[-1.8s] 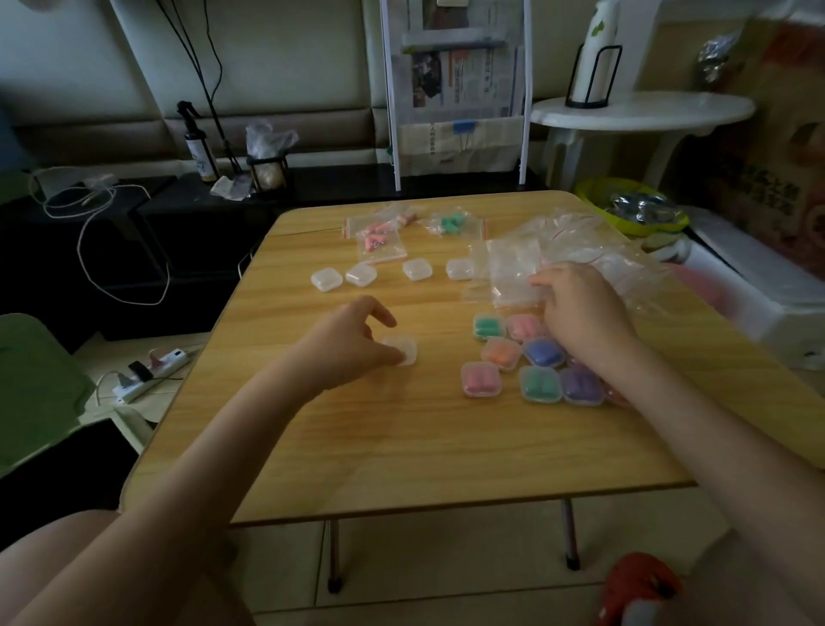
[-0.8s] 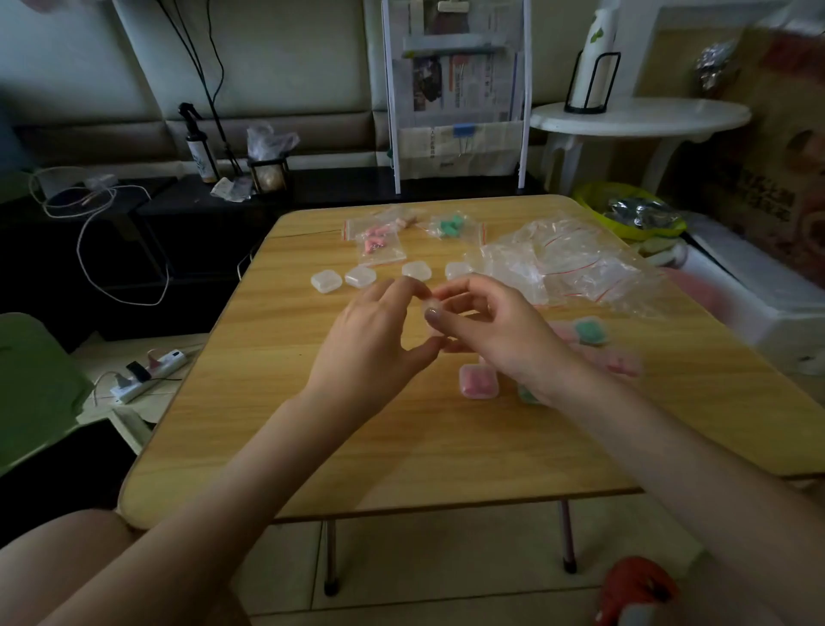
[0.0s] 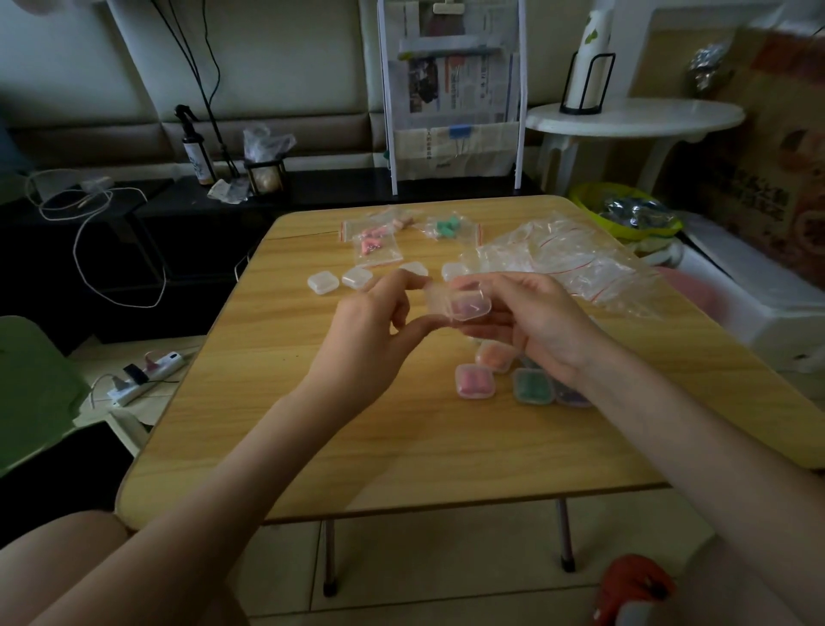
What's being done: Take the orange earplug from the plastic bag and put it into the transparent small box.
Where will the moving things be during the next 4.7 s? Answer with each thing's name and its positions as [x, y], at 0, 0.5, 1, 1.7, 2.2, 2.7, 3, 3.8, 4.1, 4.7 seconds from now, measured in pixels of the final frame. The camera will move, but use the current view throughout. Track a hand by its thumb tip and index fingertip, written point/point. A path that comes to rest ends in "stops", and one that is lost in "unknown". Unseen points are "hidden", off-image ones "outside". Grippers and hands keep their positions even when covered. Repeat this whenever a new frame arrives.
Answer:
small transparent box: [458, 303] [451, 310] [433, 323] [388, 291] [397, 279] [438, 314] [421, 305] [409, 298] [416, 301] [418, 306]
orange earplug: hidden hidden [404, 362] [415, 353] [421, 316] [427, 307] [417, 313] [407, 308] [412, 313] [411, 315]
orange earplug: hidden hidden [400, 383] [401, 351] [387, 342] [424, 354] [419, 352] [428, 316] [431, 302] [425, 318]
left hand: [444, 316]/[427, 283] [472, 328]/[455, 342] [434, 307]/[460, 349] [380, 283]/[427, 286] [380, 270]/[428, 293] [429, 315]/[450, 328] [422, 299]/[449, 313] [408, 300]/[449, 296] [415, 303]/[442, 313] [410, 296]/[438, 314]
right hand: [473, 283]/[451, 287] [469, 276]/[461, 282] [457, 280]/[451, 282] [407, 363]/[394, 333] [422, 312]/[409, 280] [436, 302]/[428, 283] [432, 300]/[422, 297] [415, 336]/[419, 333] [440, 294]/[441, 283] [434, 299]/[435, 301]

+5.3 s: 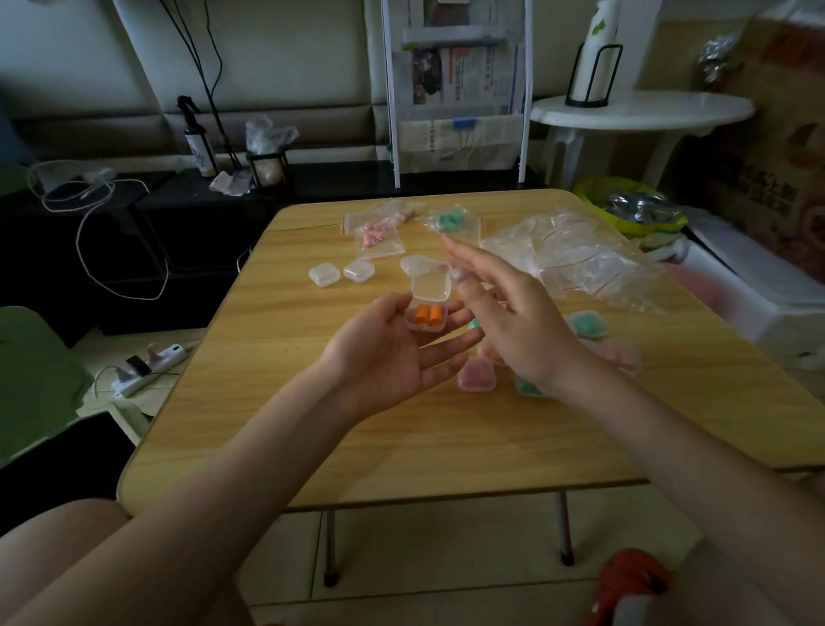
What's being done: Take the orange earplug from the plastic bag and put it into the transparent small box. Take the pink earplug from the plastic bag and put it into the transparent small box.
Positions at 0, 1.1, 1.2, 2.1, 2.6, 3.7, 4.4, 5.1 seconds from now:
small transparent box: [428, 307] [437, 315] [444, 317] [451, 335] [451, 335] [451, 335] [451, 335] hidden
orange earplug: [421, 315] [432, 315] [440, 317] [445, 335] [445, 335] hidden hidden hidden
orange earplug: [436, 315] [442, 315] [449, 317] [458, 336] [458, 336] hidden hidden hidden
small transparent box: [414, 265] [414, 265] [414, 265] [369, 290] [346, 309] [336, 319] stops
small clear zip bag for pink earplugs: [379, 241] [379, 241] [379, 241] [379, 241] [383, 242] [392, 292] [401, 282] [396, 283]
left hand: [416, 299]/[470, 315] [428, 306]/[448, 324] [421, 312]/[436, 319] [361, 300]/[365, 275] [365, 317]/[365, 307] [387, 284]/[392, 295] [395, 277]/[401, 308] [384, 269]/[392, 302]
right hand: [450, 271]/[439, 232] [427, 325]/[422, 288] [436, 322]/[432, 293] [393, 277]/[367, 274] [389, 255]/[384, 257] [398, 279]/[393, 292] [403, 271]/[399, 300] [399, 297]/[396, 288]

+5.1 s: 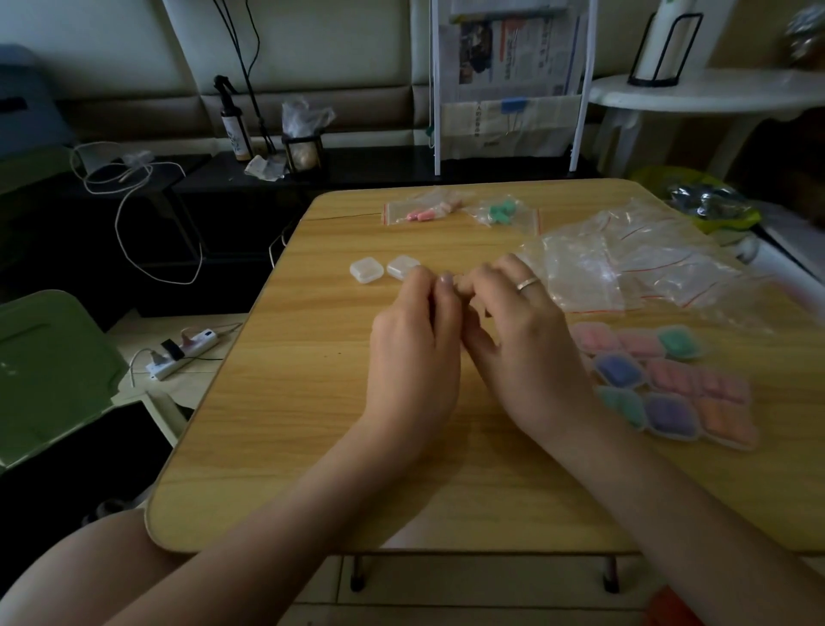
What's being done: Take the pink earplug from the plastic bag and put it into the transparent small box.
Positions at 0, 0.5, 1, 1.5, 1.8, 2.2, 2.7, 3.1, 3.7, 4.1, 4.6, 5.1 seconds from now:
small clear zip bag for pink earplugs: [462, 289] [471, 282] [464, 288] [464, 298] [461, 292] [456, 297] [454, 287] [452, 285] [410, 273] [438, 277] [555, 259] [551, 271]
pink earplug: hidden hidden [424, 291] [430, 295] [435, 302] [429, 312] [431, 313] [446, 313] [491, 287] hidden hidden hidden
pink earplug: hidden hidden [437, 303] [434, 306] [444, 314] [441, 314] [449, 309] [461, 307] [515, 291] hidden hidden hidden
left hand: [447, 273]/[456, 312] [452, 268]/[457, 307] [427, 268]/[434, 273] [423, 275]/[408, 283] [416, 274]/[403, 286] [421, 272]/[418, 275] [418, 273]/[429, 277] [400, 267]/[373, 274] [358, 268]/[347, 276] [379, 265]/[371, 270] [428, 298]/[413, 274] [411, 324]/[410, 289]
right hand: [460, 305]/[457, 294] [458, 297]/[456, 262] [456, 296]/[445, 252] [433, 315]/[455, 284] [446, 319]/[455, 293] [431, 323]/[452, 288] [433, 315]/[446, 293] [440, 313]/[448, 282] [486, 287]/[497, 287] [494, 254]/[473, 304] [579, 233]/[596, 286] [602, 237]/[595, 235]

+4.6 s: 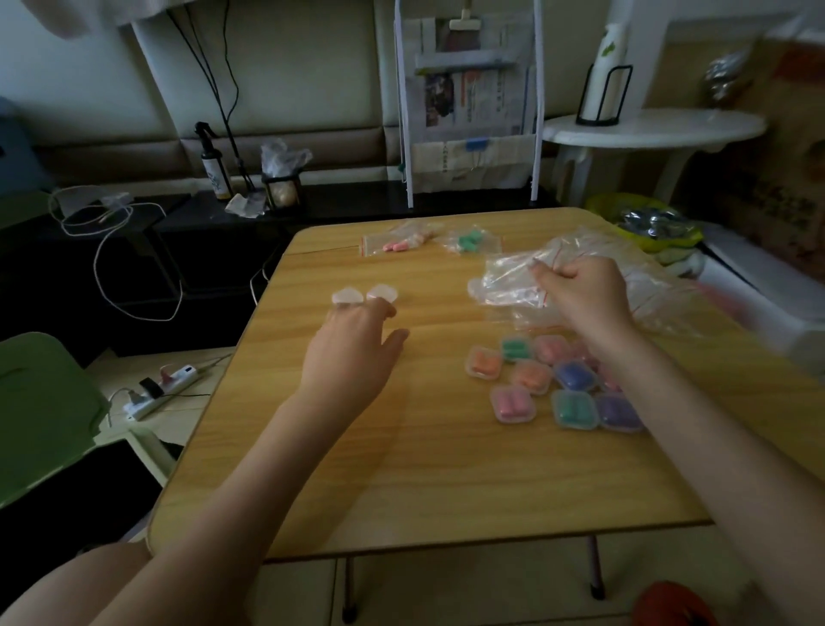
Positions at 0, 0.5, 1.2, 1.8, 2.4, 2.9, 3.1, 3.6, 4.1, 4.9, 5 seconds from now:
small transparent box: hidden hidden [493, 347] [494, 351] [499, 336] [480, 332] [487, 338] [482, 325] [482, 332] [472, 327] [470, 325]
pink earplug: hidden hidden hidden hidden hidden [523, 328] [513, 326] [490, 321] [481, 326] [468, 326] [462, 325]
pink earplug: hidden hidden hidden hidden hidden [537, 332] [527, 347] hidden hidden hidden hidden
left hand: [404, 321]/[390, 300] [390, 344]/[388, 314] [491, 369]/[479, 312] [493, 365]/[484, 314] [493, 357]/[483, 305] [463, 314]/[482, 311] [468, 318]/[462, 284] [468, 315]/[462, 296] [486, 335]/[478, 313] [465, 322]/[482, 316] [464, 322]/[476, 310]
right hand: [533, 258]/[550, 303] [551, 261]/[546, 259] [467, 331]/[477, 334] [475, 329]/[486, 342] [491, 318]/[506, 342] [511, 320]/[467, 321] [497, 324]/[463, 310] [487, 316]/[496, 296] [482, 322]/[491, 315] [473, 337]/[478, 331] [470, 337]/[476, 336]

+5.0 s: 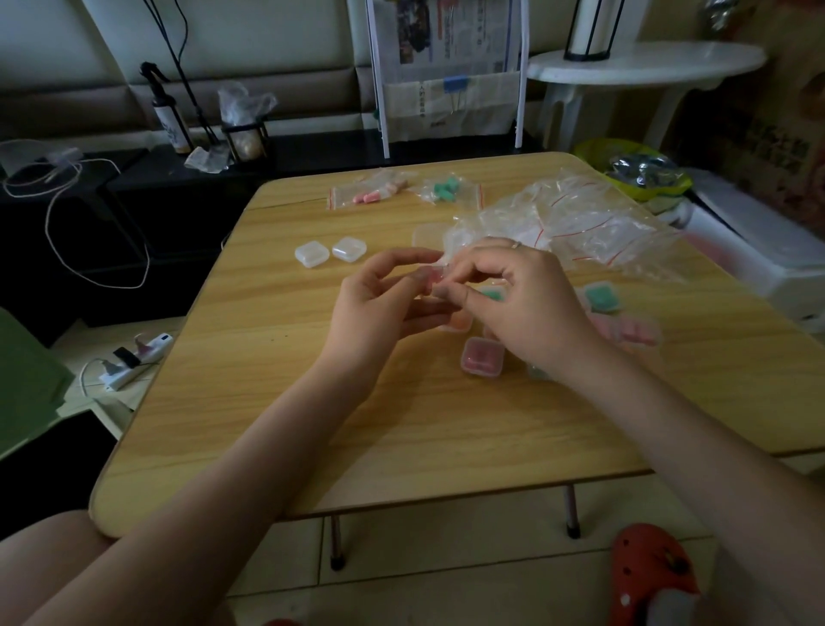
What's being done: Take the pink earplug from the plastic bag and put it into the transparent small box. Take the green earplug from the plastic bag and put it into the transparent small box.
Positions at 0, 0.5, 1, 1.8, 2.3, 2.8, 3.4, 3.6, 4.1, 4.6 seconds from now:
small transparent box: [433, 275] [432, 275] [450, 293] [428, 278] [405, 289] [414, 338] stops
pink earplug: [429, 278] [428, 283] [444, 298] [424, 279] [405, 284] [413, 335] stops
pink earplug: hidden [443, 279] [458, 298] [435, 279] [408, 296] [417, 344] stops
small transparent box: hidden hidden hidden [454, 236] [454, 236] [454, 236] [450, 235] [447, 238] [420, 246] [415, 257]
left hand: [429, 272]/[442, 259] [427, 274]/[426, 271] [436, 276]/[424, 272] [420, 265]/[411, 257] [405, 274]/[392, 270] [409, 300]/[409, 307] [372, 259]/[357, 219] [371, 258]/[373, 229] [416, 264]/[428, 221] [422, 276]/[424, 249]
right hand: [437, 289]/[442, 287] [441, 285]/[440, 267] [444, 282]/[448, 293] [453, 269]/[450, 256] [488, 251]/[469, 244] [471, 268]/[483, 294] [447, 210]/[442, 212] [446, 224]/[454, 242] [445, 206]/[437, 197] [444, 199]/[455, 205]

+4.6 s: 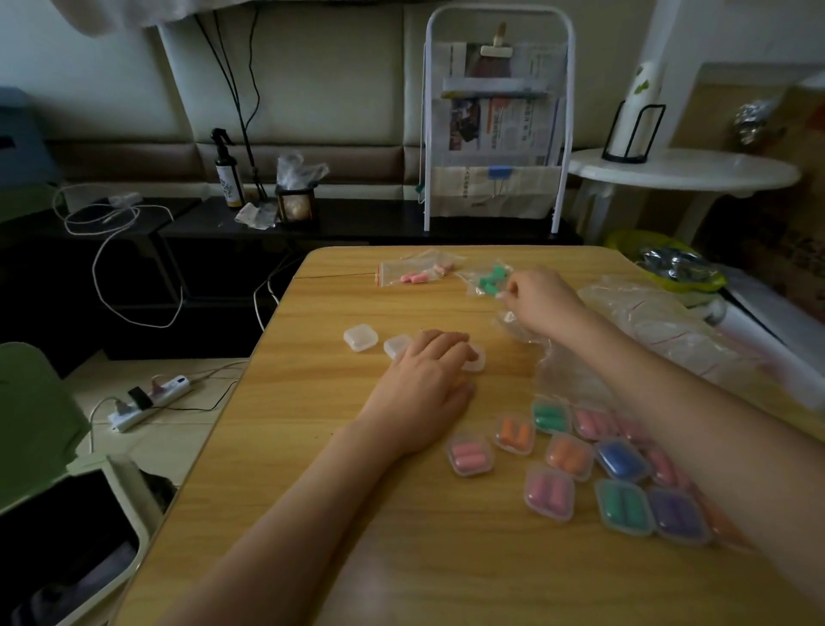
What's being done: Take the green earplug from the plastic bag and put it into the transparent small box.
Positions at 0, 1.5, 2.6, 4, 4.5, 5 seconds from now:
small transparent box: [472, 358] [410, 393] stops
small zip bag with green earplugs: [498, 294] [398, 320] [406, 336] [390, 324] [419, 312] [504, 369]
pile of empty clear plastic bags: [657, 338] [650, 340] [647, 354] [653, 341] stops
small transparent box: hidden [557, 345] [557, 345] [447, 344] [448, 345] hidden
left hand: [477, 378]/[478, 348] [383, 320]/[386, 323] [399, 329]/[389, 314] [370, 313]/[371, 309] [399, 309]/[384, 303] [526, 362]/[500, 344]
right hand: [496, 292]/[505, 298] [535, 344]/[540, 303] [559, 294]/[540, 293] [451, 324]/[439, 315] [456, 313]/[460, 312] [503, 319]/[500, 348]

